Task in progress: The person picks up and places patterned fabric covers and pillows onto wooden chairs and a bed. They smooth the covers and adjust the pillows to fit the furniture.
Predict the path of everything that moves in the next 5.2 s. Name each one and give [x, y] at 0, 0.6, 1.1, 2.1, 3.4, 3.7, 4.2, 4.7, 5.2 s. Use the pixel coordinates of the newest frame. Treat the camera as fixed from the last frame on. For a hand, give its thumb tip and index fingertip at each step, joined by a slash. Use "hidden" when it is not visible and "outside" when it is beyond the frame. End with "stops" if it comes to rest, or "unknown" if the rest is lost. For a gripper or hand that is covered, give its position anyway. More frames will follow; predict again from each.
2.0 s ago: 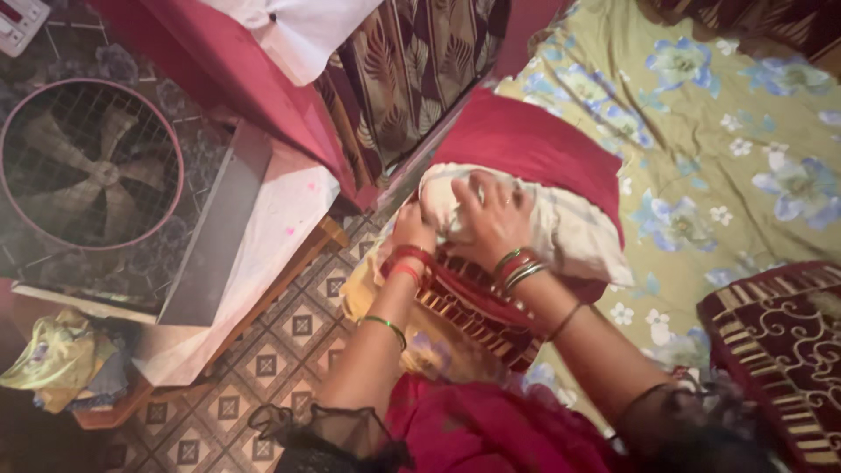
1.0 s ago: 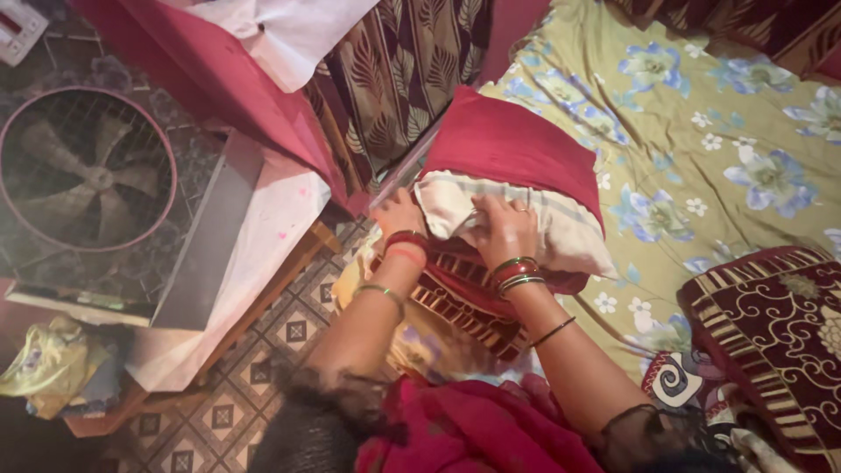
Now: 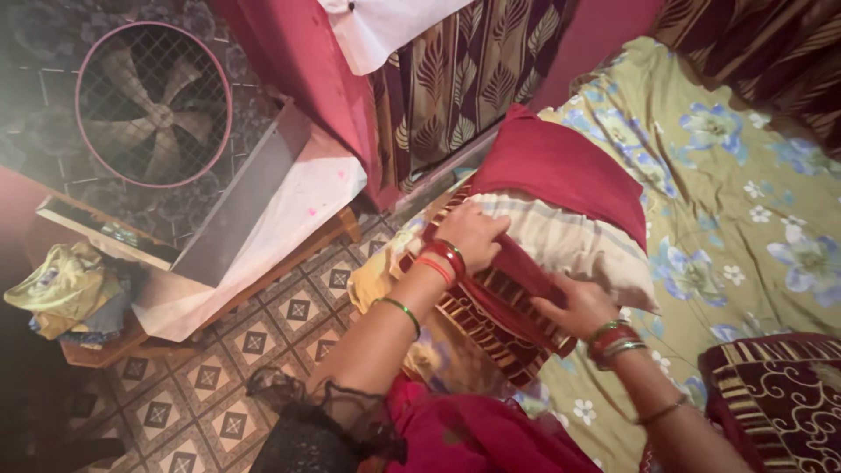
maroon floral cushion: [559, 210] [552, 202] [557, 210] [576, 215] [545, 227] [541, 231] [547, 234] [543, 220] [543, 230]
left hand: [496, 243]/[497, 232] [593, 277]/[616, 253] [609, 262]/[596, 260] [542, 223]/[510, 222] [419, 174]/[451, 189] [459, 184]/[457, 182] [474, 175]/[457, 162] [525, 164]/[513, 136] [493, 155]/[467, 170]
right hand: [538, 303]/[549, 280] [597, 271]/[598, 263] [629, 272]/[644, 290] [654, 229]/[646, 260] [538, 305]/[556, 295] [543, 250]/[555, 251] [541, 221]/[566, 190] [553, 216]/[563, 184] [552, 224]/[559, 193]

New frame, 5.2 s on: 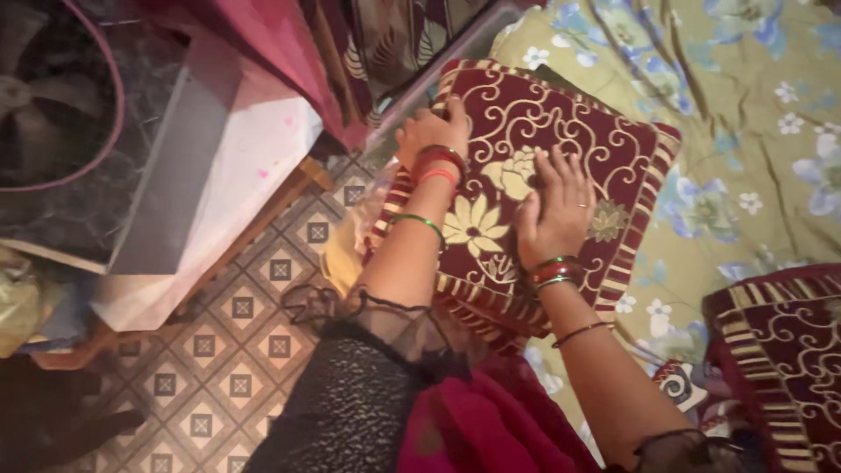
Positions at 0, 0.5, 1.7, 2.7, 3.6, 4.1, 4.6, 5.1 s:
maroon floral cushion: [523, 194] [535, 204] [336, 407] outside outside outside outside outside
left hand: [455, 94]/[425, 114] [487, 128]/[467, 139] outside outside outside outside outside outside
right hand: [533, 194]/[541, 151] [562, 240]/[579, 206] outside outside outside outside outside outside

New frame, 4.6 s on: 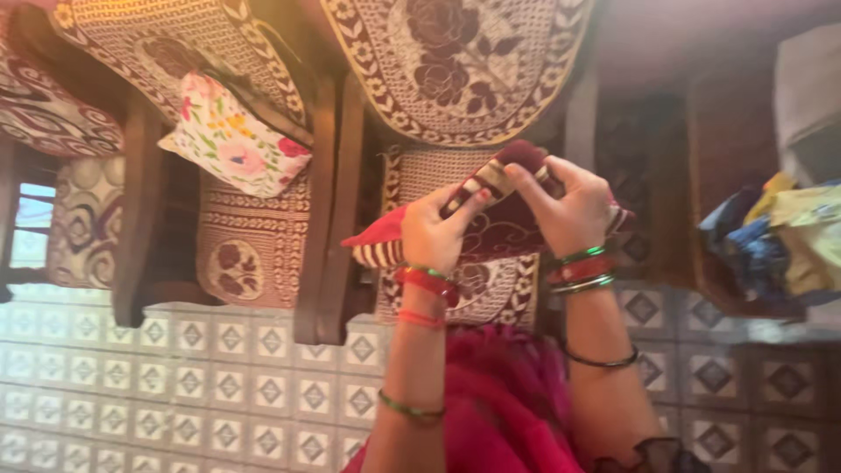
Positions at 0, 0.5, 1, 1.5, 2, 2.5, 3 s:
maroon floral cushion: [489, 221] [465, 199] [457, 128] [463, 137] [446, 120] [453, 144] [453, 144]
left hand: [483, 198]/[479, 187] [438, 162]/[435, 159] [401, 90]/[404, 80] [432, 197]/[428, 180] [441, 183]/[442, 147] [394, 302]/[386, 253] outside/[362, 452]
right hand: [512, 168]/[529, 166] [457, 137]/[470, 141] [469, 65]/[475, 52] [459, 168]/[449, 115] [465, 172]/[457, 116] [429, 284]/[425, 219] outside/[439, 420]

